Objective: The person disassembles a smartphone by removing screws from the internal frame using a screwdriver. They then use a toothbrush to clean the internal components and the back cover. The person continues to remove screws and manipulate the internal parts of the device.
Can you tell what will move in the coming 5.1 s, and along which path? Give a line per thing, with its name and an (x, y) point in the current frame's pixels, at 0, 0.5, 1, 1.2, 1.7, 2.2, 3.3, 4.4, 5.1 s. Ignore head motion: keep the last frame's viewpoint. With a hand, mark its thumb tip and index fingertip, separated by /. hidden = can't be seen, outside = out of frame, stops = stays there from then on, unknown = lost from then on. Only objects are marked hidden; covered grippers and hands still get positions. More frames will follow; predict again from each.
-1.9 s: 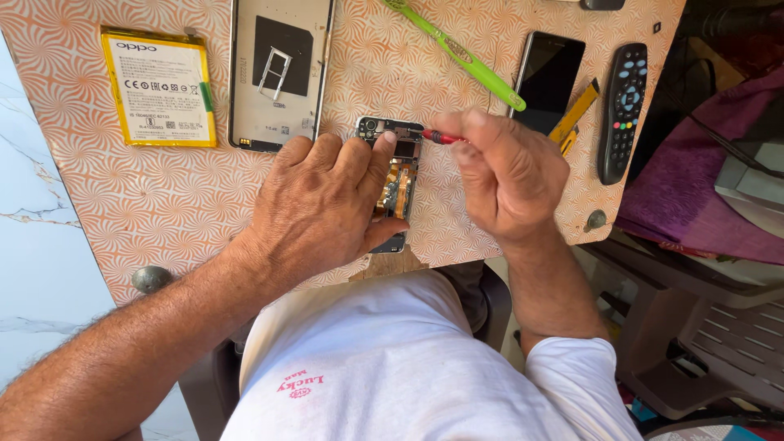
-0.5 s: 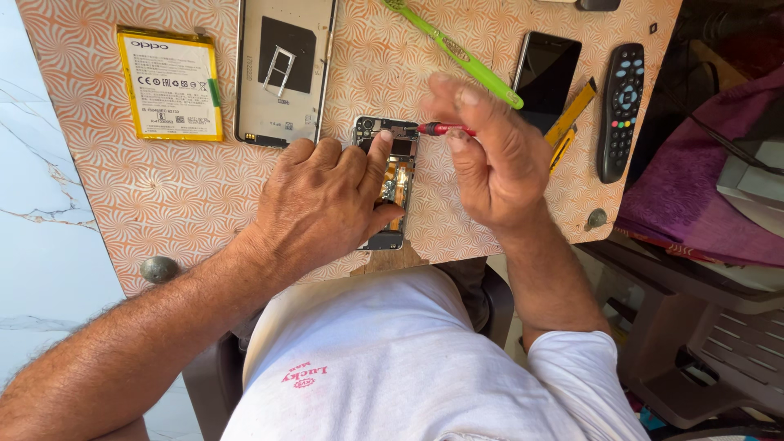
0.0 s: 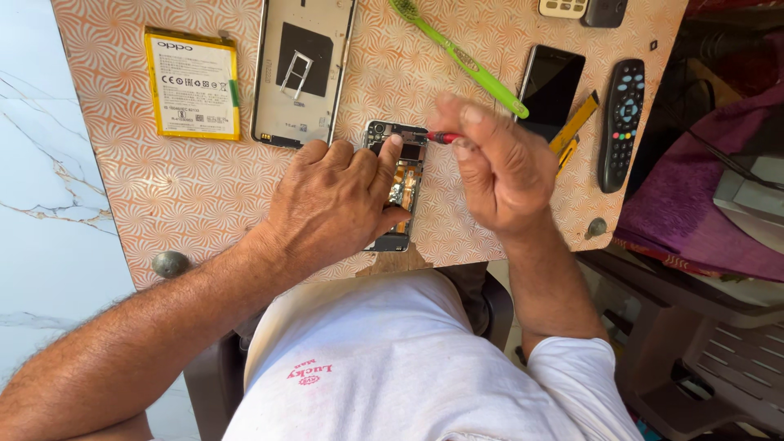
red precision screwdriver: (451, 138) (467, 143) (462, 143) (471, 148) (461, 141) (452, 134) (398, 119) (453, 120) (446, 124)
left hand: (402, 221)/(394, 138) (401, 225)/(392, 142) (400, 226)/(391, 143) (402, 228)/(392, 144) (399, 226)/(392, 142) (409, 234)/(393, 185) (401, 258)/(373, 253) (369, 162)/(362, 151) (359, 159)/(354, 162)
right hand: (452, 141)/(469, 116) (463, 140)/(479, 110) (456, 137)/(477, 109) (454, 141)/(474, 116) (453, 141)/(482, 108) (447, 134)/(488, 94) (390, 123)/(419, 78) (455, 118)/(496, 60) (442, 123)/(482, 73)

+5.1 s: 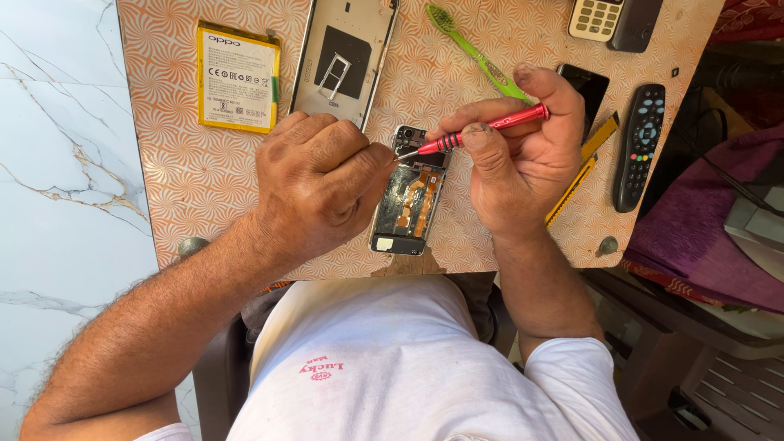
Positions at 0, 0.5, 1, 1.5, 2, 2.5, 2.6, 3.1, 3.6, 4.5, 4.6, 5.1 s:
red precision screwdriver: (478, 130) (473, 145) (472, 152) (470, 151) (472, 148) (471, 142) (471, 141) (487, 144) (520, 157) (509, 152) (507, 153) (494, 146)
left hand: (390, 158)/(387, 161) (388, 157)/(379, 160) (389, 159)/(373, 163) (392, 157)/(374, 164) (395, 157)/(374, 164) (393, 159)/(374, 164) (394, 159)/(374, 162) (401, 162)/(382, 148) (414, 213)/(416, 159) (412, 225)/(414, 153) (413, 225)/(414, 154) (408, 220)/(414, 169)
right hand: (474, 128)/(517, 84) (461, 149)/(513, 105) (467, 157)/(520, 112) (461, 155)/(513, 111) (461, 153)/(515, 106) (462, 145)/(512, 100) (461, 144)/(511, 100) (480, 144)/(534, 103) (514, 155)/(567, 130) (499, 153)/(544, 125) (499, 154)/(541, 126) (477, 155)/(508, 130)

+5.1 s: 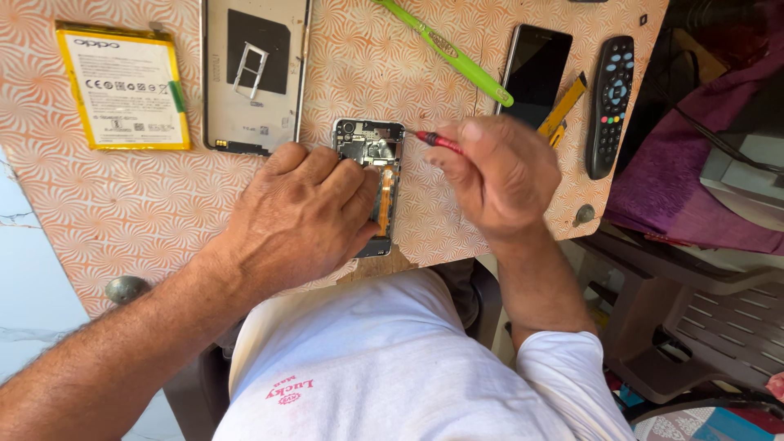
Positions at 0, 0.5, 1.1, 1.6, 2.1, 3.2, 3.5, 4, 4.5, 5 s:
right hand: (433, 153)/(461, 126) (451, 150)/(476, 118) (463, 150)/(466, 125) (470, 146)/(481, 116) (466, 144)/(475, 112) (448, 153)/(464, 124) (455, 139)/(473, 109) (450, 137)/(469, 108) (450, 144)/(461, 115) (450, 139)/(469, 108)

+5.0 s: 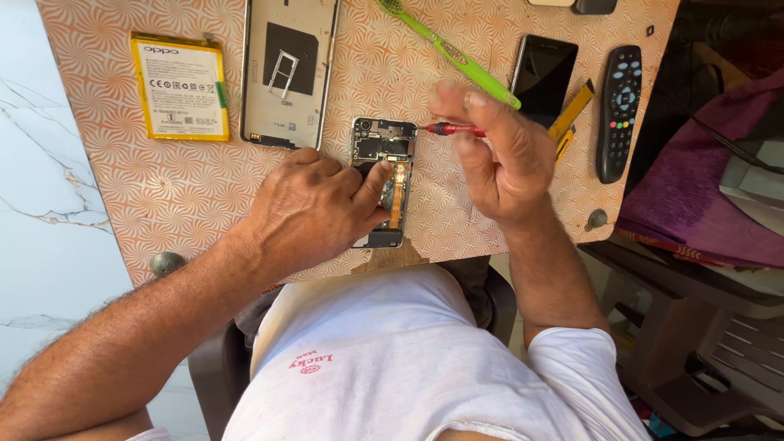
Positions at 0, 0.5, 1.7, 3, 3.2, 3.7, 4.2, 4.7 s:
red precision screwdriver: (458, 129) (462, 132) (376, 79) (388, 79) (409, 107) (424, 110) stops
left hand: (382, 218)/(378, 166) (385, 221)/(380, 169) (365, 230)/(362, 213) (313, 130)/(302, 126) (323, 130)/(302, 107) (338, 148)/(324, 121) (338, 150)/(324, 128) (328, 139)/(321, 138)
right hand: (456, 132)/(472, 102) (460, 132)/(477, 102) (363, 81)/(374, 35) (386, 83)/(411, 32) (411, 108)/(448, 56) (426, 112)/(472, 51) (431, 111)/(473, 57) (424, 113)/(468, 51)

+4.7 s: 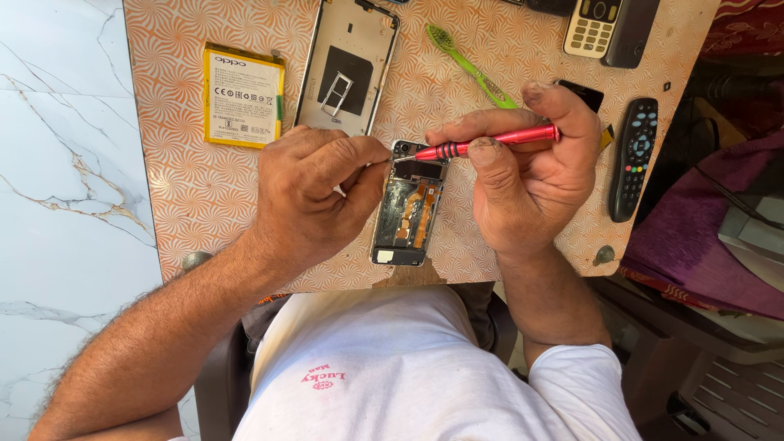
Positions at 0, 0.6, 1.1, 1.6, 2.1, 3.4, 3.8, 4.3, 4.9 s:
red precision screwdriver: (483, 145) (483, 148) (482, 145) (482, 147) (493, 147) (481, 152) (479, 150) (467, 143) (458, 145)
left hand: (383, 160)/(380, 159) (386, 165)/(379, 168) (387, 164)/(378, 169) (388, 163)/(379, 168) (388, 173)/(383, 163) (405, 211)/(396, 193) (400, 210)/(398, 190) (390, 212)/(393, 194) (394, 215)/(392, 192)
right hand: (484, 145)/(535, 95) (486, 148)/(535, 102) (481, 146)/(531, 98) (480, 146)/(530, 98) (494, 144)/(548, 99) (476, 157)/(512, 124) (472, 151)/(505, 119) (461, 151)/(488, 122) (467, 156)/(475, 131)

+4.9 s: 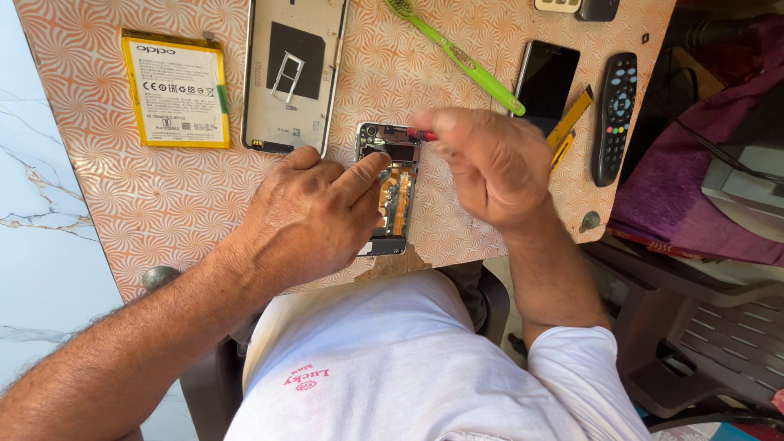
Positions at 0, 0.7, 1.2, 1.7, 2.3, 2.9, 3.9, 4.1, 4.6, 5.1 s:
red precision screwdriver: (425, 135) (444, 134) (430, 134) (445, 133) (430, 129) (453, 119) (457, 145) (447, 142) (511, 189) (508, 186)
opened smartphone with exposed circuits: (387, 189) (387, 189) (387, 189) (387, 189) (387, 189) (387, 189) (386, 188) (388, 182) (415, 193) (411, 198)
left hand: (370, 212)/(365, 187) (373, 213)/(362, 191) (374, 212)/(364, 190) (375, 214)/(363, 190) (376, 213)/(365, 188) (379, 210)/(371, 186) (373, 271)/(376, 217) (364, 267)/(369, 220) (370, 248)/(382, 210) (362, 237)/(373, 203)
right hand: (437, 146)/(440, 119) (450, 142)/(461, 106) (436, 143)/(443, 120) (449, 143)/(453, 102) (438, 131)/(448, 99) (443, 116)/(458, 86) (432, 153)/(436, 104) (422, 158)/(426, 117) (455, 194)/(472, 149) (452, 192)/(468, 147)

